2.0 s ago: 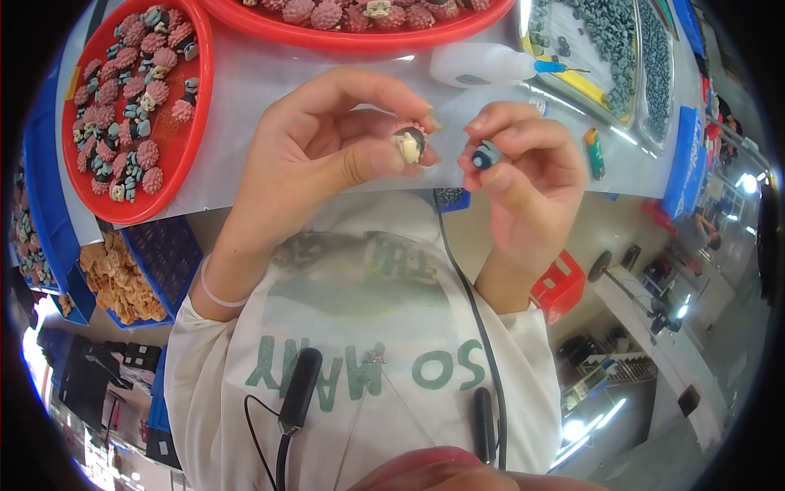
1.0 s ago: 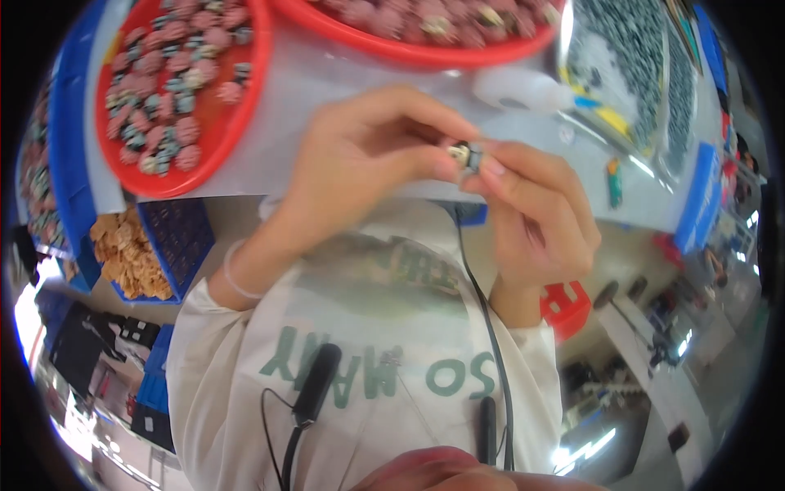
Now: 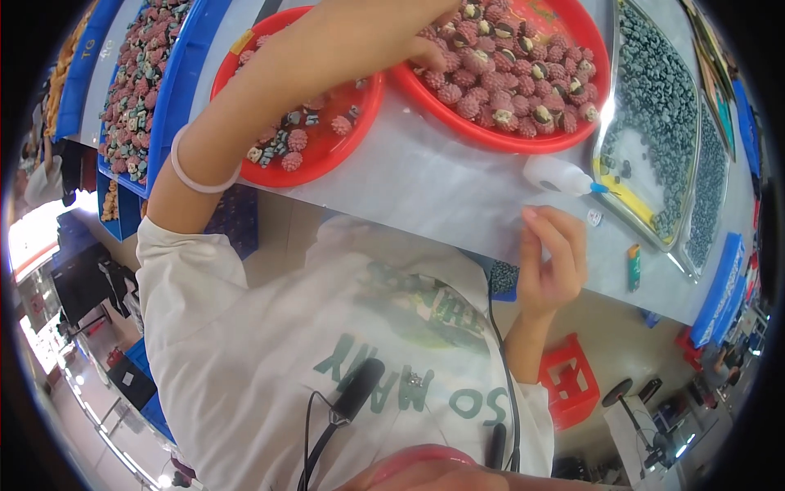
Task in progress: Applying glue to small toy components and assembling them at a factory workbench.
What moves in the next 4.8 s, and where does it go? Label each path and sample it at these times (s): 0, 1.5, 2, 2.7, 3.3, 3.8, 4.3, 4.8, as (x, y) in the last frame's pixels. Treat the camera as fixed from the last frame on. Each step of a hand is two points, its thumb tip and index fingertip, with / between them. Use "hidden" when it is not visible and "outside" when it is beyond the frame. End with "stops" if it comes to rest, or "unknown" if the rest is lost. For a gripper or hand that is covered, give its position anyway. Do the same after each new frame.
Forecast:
white glue bottle with blue nozzle: (558, 176) (599, 238) (601, 241) (613, 265) (563, 182) stops
small blue-gray toy body: hidden hidden hidden hidden hidden hidden (655, 225) (563, 247)
left hand: (439, 44)/(434, 10) (504, 221)/(518, 198) (512, 212)/(515, 186) (509, 211)/(515, 186) (506, 210)/(507, 185) (508, 218)/(510, 193) (499, 218)/(510, 196) (512, 227)/(515, 193)
right hand: (528, 227)/(532, 211) (603, 265)/(610, 215) (623, 282)/(638, 219) (621, 323)/(656, 264) (577, 206)/(598, 175) (644, 131)/(645, 116) (659, 237)/(661, 207) (557, 263)/(579, 233)

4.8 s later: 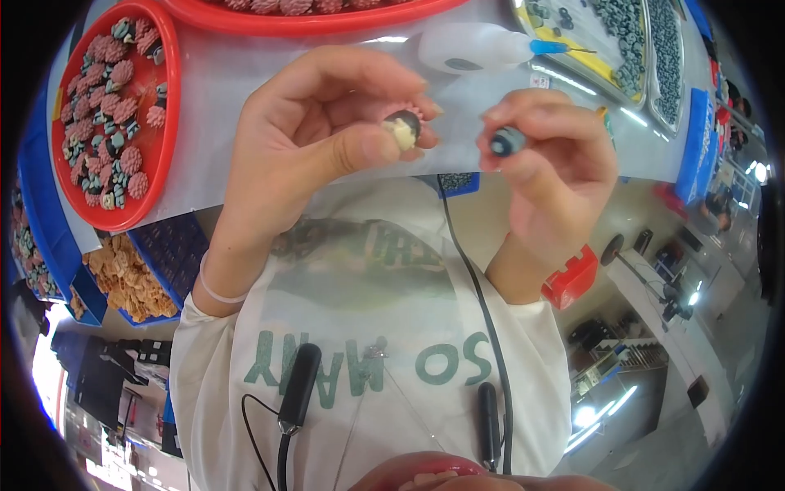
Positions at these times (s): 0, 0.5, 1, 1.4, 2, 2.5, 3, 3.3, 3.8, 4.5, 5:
white glue bottle with blue nozzle: (476, 48) (476, 48) (476, 48) (476, 48) (476, 48) (476, 48) (461, 40) (478, 59) (592, 114) (575, 112) (565, 155)
toy head with pink hat: (402, 126) (402, 135) (391, 112) (140, 105) hidden hidden hidden hidden hidden hidden hidden
small blue-gray toy body: (507, 141) (436, 139) (410, 119) (155, 100) hidden hidden hidden hidden hidden hidden hidden
toy head with pink hat: hidden hidden hidden hidden hidden hidden hidden (255, 37) (383, 117) (368, 100) (375, 102)
left hand: (401, 142)/(400, 84) (403, 157)/(400, 95) (405, 142)/(405, 75) (171, 100)/(167, 56) (132, 81)/(124, 45) outside outside (256, 56)/(270, 8) (372, 144)/(370, 100) (369, 130)/(371, 64) (383, 131)/(379, 68)
right hand: (504, 168)/(526, 114) (438, 150)/(467, 132) (416, 135)/(428, 118) (457, 140)/(464, 113) (483, 133)/(477, 110) (508, 130)/(510, 116) (475, 68)/(500, 27) (472, 82)/(492, 38) (607, 154)/(598, 78) (614, 173)/(607, 75) (542, 237)/(617, 136)

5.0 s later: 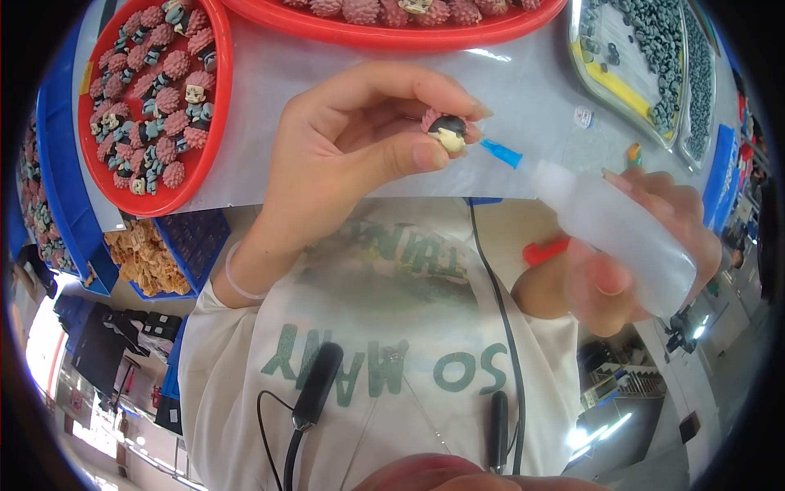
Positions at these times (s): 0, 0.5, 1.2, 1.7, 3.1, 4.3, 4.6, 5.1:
white glue bottle with blue nozzle: (619, 230) (666, 217) (562, 79) (521, 76) stops
toy head with pink hat: (445, 131) (449, 134) (447, 139) (452, 146) (462, 156) (428, 153) (180, 109) hidden
small blue-gray toy body: hidden hidden hidden hidden (521, 160) (449, 156) (190, 98) hidden
left hand: (452, 164)/(450, 95) (458, 164)/(454, 97) (442, 161)/(450, 103) (443, 165)/(455, 114) (466, 176)/(460, 108) (449, 209)/(451, 122) (194, 119)/(187, 79) (174, 77)/(149, 19)
right hand: (580, 283)/(658, 205) (666, 263)/(692, 184) (538, 102)/(588, 64) (603, 77)/(612, 32) (522, 179)/(549, 139) (453, 193)/(476, 161) (492, 168)/(511, 146) (508, 149)/(506, 136)

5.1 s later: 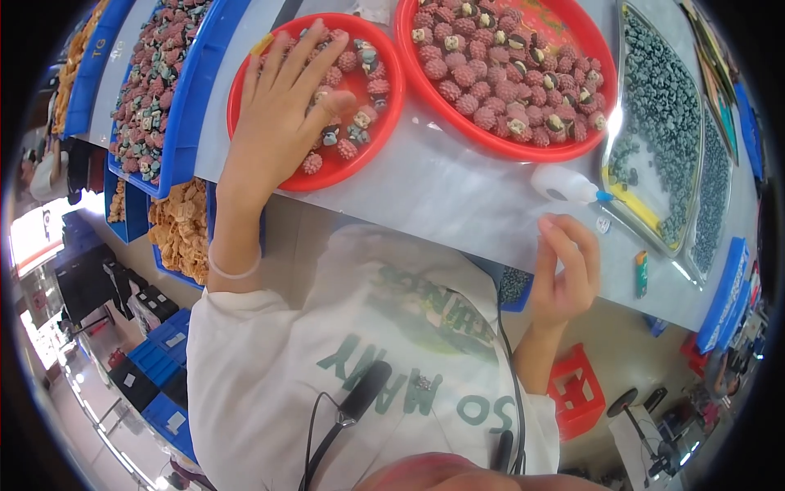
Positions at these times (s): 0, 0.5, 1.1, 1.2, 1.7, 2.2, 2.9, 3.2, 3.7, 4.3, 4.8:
white glue bottle with blue nozzle: (563, 184) (563, 184) (563, 184) (563, 184) (563, 184) (593, 233) (608, 234) (604, 249) (627, 259) (575, 188) (574, 190)
left hand: (342, 97)/(342, 42) (349, 107)/(366, 57) (511, 55)/(522, 41) (497, 53)/(503, 42) (483, 235)/(499, 219) (506, 225)/(517, 194) (506, 208)/(520, 181) (505, 210)/(520, 186) (511, 217)/(514, 191) (511, 211)/(512, 189) (502, 217)/(510, 195)
right hand: (545, 234)/(547, 220) (540, 235)/(541, 218) (542, 240)/(546, 223) (545, 240)/(549, 223) (563, 208)/(592, 185) (600, 249)/(602, 207) (616, 259)/(633, 215) (589, 286)/(633, 235) (605, 294)/(650, 250) (594, 211)/(609, 182) (666, 128)/(667, 113)

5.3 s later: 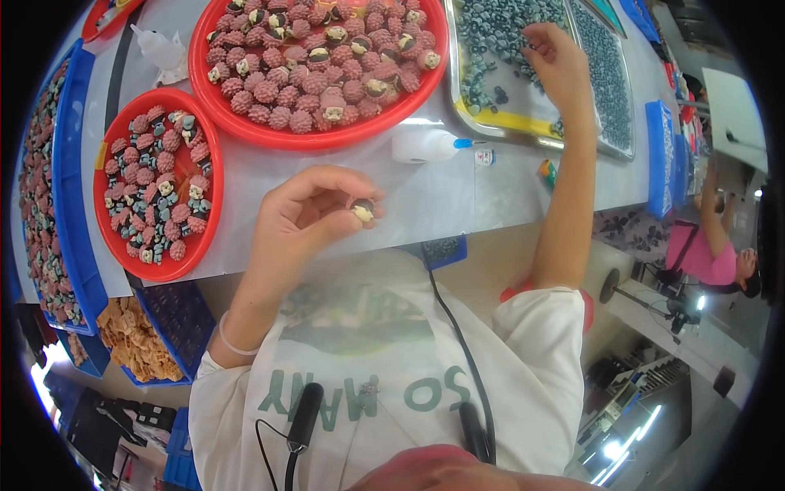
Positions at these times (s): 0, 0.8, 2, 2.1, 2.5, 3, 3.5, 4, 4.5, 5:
toy head with pink hat: (362, 210) (362, 207) (381, 232) (382, 230) (375, 205) hidden hidden hidden outside outside
small blue-gray toy body: (530, 45) (527, 177) (382, 232) (381, 230) (361, 215) hidden hidden hidden outside hidden
left hand: (360, 222)/(362, 191) (360, 220)/(361, 188) (371, 243)/(371, 206) (371, 242)/(371, 207) (380, 223)/(380, 187) (175, 178)/(181, 156) (149, 39)/(156, 22) outside outside (352, 3)/outside
right hand: (528, 51)/(530, 33) (532, 186)/(535, 160) (403, 230)/(412, 217) (405, 227)/(411, 216) (389, 218)/(394, 208) (417, 209)/(408, 193) (425, 201)/(420, 184) (436, 197)/(434, 179) (420, 200)/(424, 180) (423, 194)/(425, 178)

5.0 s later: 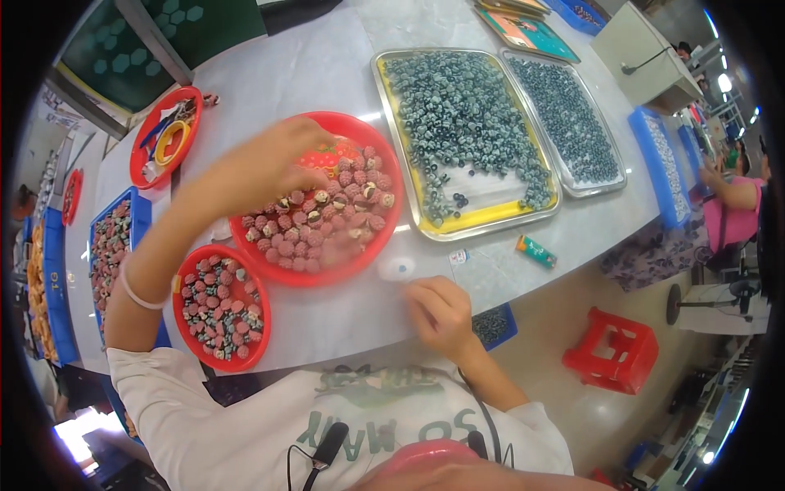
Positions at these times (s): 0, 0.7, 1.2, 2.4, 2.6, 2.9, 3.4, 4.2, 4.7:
white glue bottle with blue nozzle: (396, 266) (396, 266) (396, 266) (396, 266) (395, 268) (416, 278) (437, 282) (420, 314) (462, 284)
left hand: (318, 181)/(333, 142) (358, 240)/(367, 214) (349, 225)/(342, 199) (361, 337)/(351, 314) (367, 329)/(363, 311) (359, 323)/(367, 306) (353, 326)/(349, 295) (345, 325)/(352, 298) (347, 323)/(352, 298)
right hand: (412, 301)/(408, 289) (405, 305)/(403, 299) (410, 299)/(404, 296) (414, 283)/(427, 249) (400, 278)/(408, 246) (421, 275)/(426, 247) (444, 298)/(458, 235) (441, 327)/(436, 276) (468, 300)/(481, 241)

